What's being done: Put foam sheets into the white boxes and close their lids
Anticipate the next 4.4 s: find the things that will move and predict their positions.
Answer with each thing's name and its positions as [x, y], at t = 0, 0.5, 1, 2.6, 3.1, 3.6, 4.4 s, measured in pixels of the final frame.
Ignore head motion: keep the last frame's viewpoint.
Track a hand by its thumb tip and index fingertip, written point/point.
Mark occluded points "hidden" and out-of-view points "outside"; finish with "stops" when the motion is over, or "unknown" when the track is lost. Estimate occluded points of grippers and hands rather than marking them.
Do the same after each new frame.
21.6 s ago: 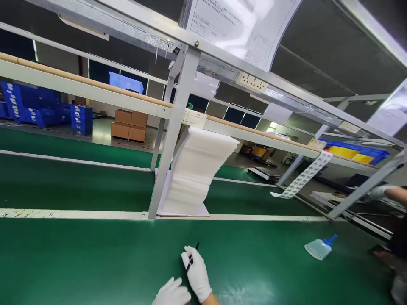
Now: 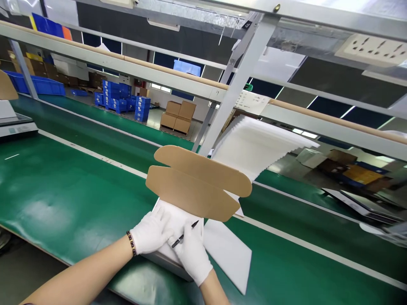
black marker pen: [185, 235] [203, 232] [224, 230] [214, 210] [213, 248] [235, 272] [239, 228]
white cardboard box with lid: [175, 241] [175, 235] [178, 245] [181, 203] [174, 241] [181, 248] [185, 261]
left hand: [173, 230]/[173, 209] [142, 156]/[151, 157] [169, 202]/[172, 204] [162, 187]/[159, 179] [152, 220]/[153, 205] [157, 217]/[170, 221] [170, 241]/[173, 234]
right hand: [171, 233]/[182, 223] [262, 193]/[251, 200] [226, 216]/[220, 225] [207, 206]/[212, 212] [203, 235]/[202, 243] [227, 283]/[212, 255] [218, 217]/[219, 235]

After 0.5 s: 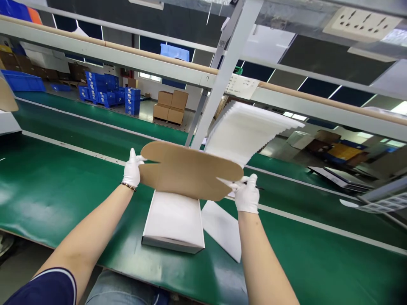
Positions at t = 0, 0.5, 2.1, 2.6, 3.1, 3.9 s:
black marker pen: [200, 217] [219, 213] [209, 196] [211, 230] [229, 247] [232, 209]
white cardboard box with lid: [174, 222] [178, 231] [179, 193] [174, 228] [181, 233] [185, 243]
left hand: [136, 150]/[145, 151] [166, 193]/[170, 195] [159, 179]/[155, 172] [151, 211]/[152, 198] [155, 207]/[169, 210] [170, 228]/[172, 221]
right hand: [252, 176]/[243, 184] [220, 200]/[215, 209] [203, 193]/[208, 198] [201, 220]/[200, 227] [223, 257]/[209, 235] [213, 201]/[215, 217]

